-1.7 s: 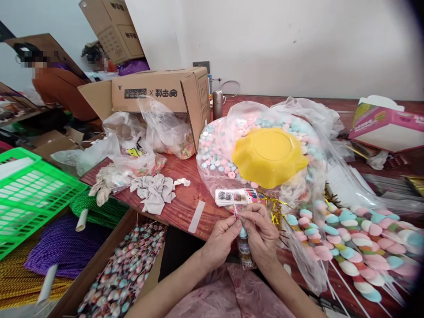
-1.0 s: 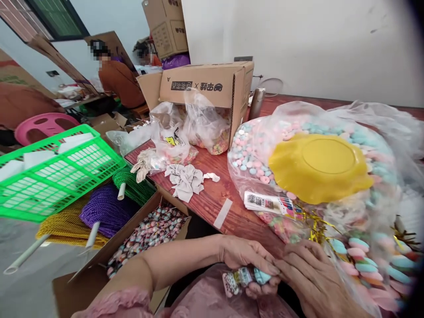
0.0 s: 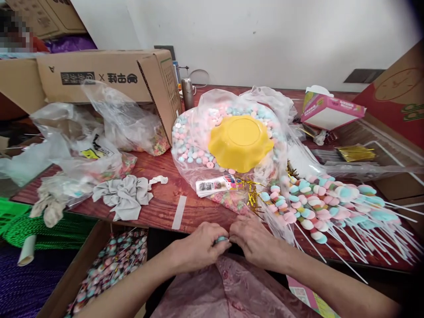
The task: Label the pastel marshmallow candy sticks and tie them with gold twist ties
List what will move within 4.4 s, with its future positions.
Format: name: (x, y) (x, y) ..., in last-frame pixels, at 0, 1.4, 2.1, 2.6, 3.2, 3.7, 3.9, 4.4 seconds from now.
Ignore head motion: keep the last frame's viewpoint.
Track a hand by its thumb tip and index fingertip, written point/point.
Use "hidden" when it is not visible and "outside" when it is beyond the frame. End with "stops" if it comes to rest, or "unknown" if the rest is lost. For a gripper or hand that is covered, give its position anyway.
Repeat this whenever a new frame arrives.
wrapped pastel marshmallow stick: (220, 240) (221, 220) (218, 226) (226, 223) (214, 259) (222, 239) (223, 240) (225, 243)
gold twist tie: hidden (263, 174) (223, 208) (229, 206) (240, 251) (235, 251) hidden hidden
left hand: (229, 244)/(227, 250) (231, 209)/(231, 215) (228, 211)/(232, 213) (233, 211)/(232, 223) (238, 267)/(236, 267) (222, 257)/(209, 248) (226, 219)/(228, 217) (226, 212)/(223, 184)
right hand: (234, 235)/(235, 242) (269, 182)/(269, 185) (230, 212)/(219, 210) (234, 216)/(237, 217) (255, 267)/(238, 264) (240, 249)/(241, 255) (240, 212)/(240, 221) (227, 217)/(232, 222)

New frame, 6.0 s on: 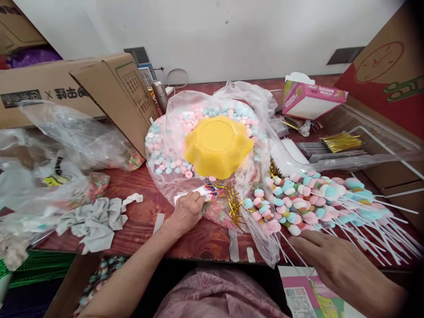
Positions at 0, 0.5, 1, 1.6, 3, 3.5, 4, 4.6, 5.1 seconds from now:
pastel marshmallow stick: hidden hidden (219, 183) (192, 176) hidden hidden (197, 163) (212, 186) (228, 210)
left hand: (199, 201)/(201, 206) (200, 202)/(203, 203) (202, 201)/(205, 200) (205, 202)/(208, 202) (211, 198)/(216, 194) (205, 203)/(211, 200) (200, 206)/(203, 205) (198, 200)/(201, 202) (198, 200)/(202, 201)

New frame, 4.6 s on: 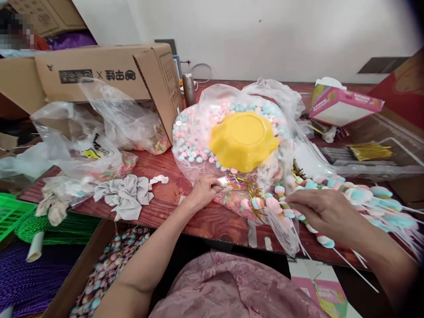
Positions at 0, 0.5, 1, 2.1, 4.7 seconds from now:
pastel marshmallow stick: (236, 176) (250, 199) (241, 205) (254, 199) (226, 235)
printed clear candy wrapper: (227, 181) (224, 181) (225, 183) (225, 191) (222, 238)
left hand: (219, 189)/(221, 190) (218, 188)/(222, 189) (218, 189)/(222, 190) (229, 200)/(228, 203) (241, 265)/(228, 245)

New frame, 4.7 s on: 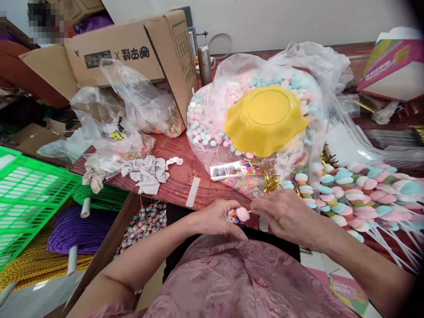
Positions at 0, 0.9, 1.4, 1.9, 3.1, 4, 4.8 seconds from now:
pastel marshmallow stick: (237, 215) (237, 217) (241, 218) (237, 224) (214, 213) (213, 243) (208, 239)
printed clear candy wrapper: (232, 216) (231, 219) (236, 219) (239, 225) (215, 209) (214, 242) (209, 238)
left hand: (249, 243)/(238, 224) (253, 242)/(236, 226) (249, 234)/(235, 222) (262, 250)/(254, 233) (223, 192)/(225, 204) (239, 244)/(224, 247) (231, 229)/(231, 232)
right hand: (263, 211)/(260, 219) (260, 211)/(260, 219) (264, 211)/(266, 220) (246, 220)/(250, 225) (235, 188)/(232, 176) (243, 230)/(243, 236) (247, 237)/(228, 229)

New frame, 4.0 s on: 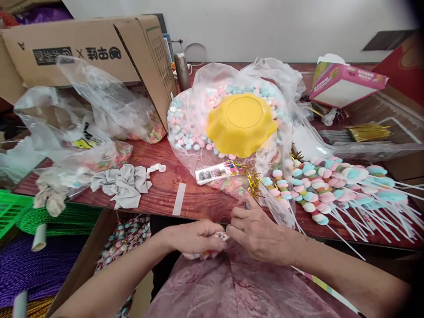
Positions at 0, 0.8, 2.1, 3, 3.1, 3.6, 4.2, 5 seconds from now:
pastel marshmallow stick: (205, 250) (200, 248) (222, 219) (222, 211) (221, 211) (225, 210) (220, 238) (222, 227)
printed clear candy wrapper: (206, 249) (201, 246) (223, 217) (222, 210) (222, 210) (225, 209) (220, 238) (223, 228)
gold twist tie: hidden hidden (261, 179) (230, 198) (229, 198) (232, 198) (243, 225) (237, 241)
left hand: (231, 246)/(217, 252) (222, 232)/(222, 235) (235, 208)/(228, 222) (230, 201)/(230, 213) (229, 200)/(229, 212) (232, 199)/(229, 213) (243, 228)/(238, 233) (226, 241)/(220, 229)
right hand: (233, 230)/(234, 237) (238, 237)/(219, 232) (269, 179)/(265, 185) (235, 204)/(229, 206) (234, 203)/(228, 204) (233, 204)/(237, 209) (255, 222)/(242, 229) (244, 236)/(242, 241)

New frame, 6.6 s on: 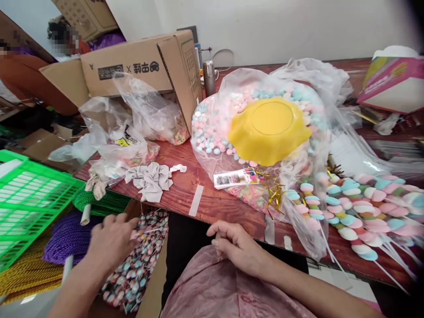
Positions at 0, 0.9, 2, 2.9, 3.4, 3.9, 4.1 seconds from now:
pastel marshmallow stick: hidden hidden (285, 183) (266, 186) (271, 194) (267, 224) (262, 223)
printed clear candy wrapper: hidden (243, 173) (239, 173) (239, 175) (236, 181) (235, 213) (235, 219)
left hand: (139, 219)/(142, 220) (237, 180)/(236, 183) (233, 182)/(229, 183) (233, 184)/(234, 188) (232, 194)/(234, 199) (232, 209)/(229, 213) (232, 216)/(228, 221)
right hand: (212, 243)/(209, 240) (324, 229)/(322, 235) (324, 206)/(320, 205) (299, 192)/(298, 198) (305, 203)/(304, 210) (306, 222)/(301, 228) (306, 223)/(297, 226)

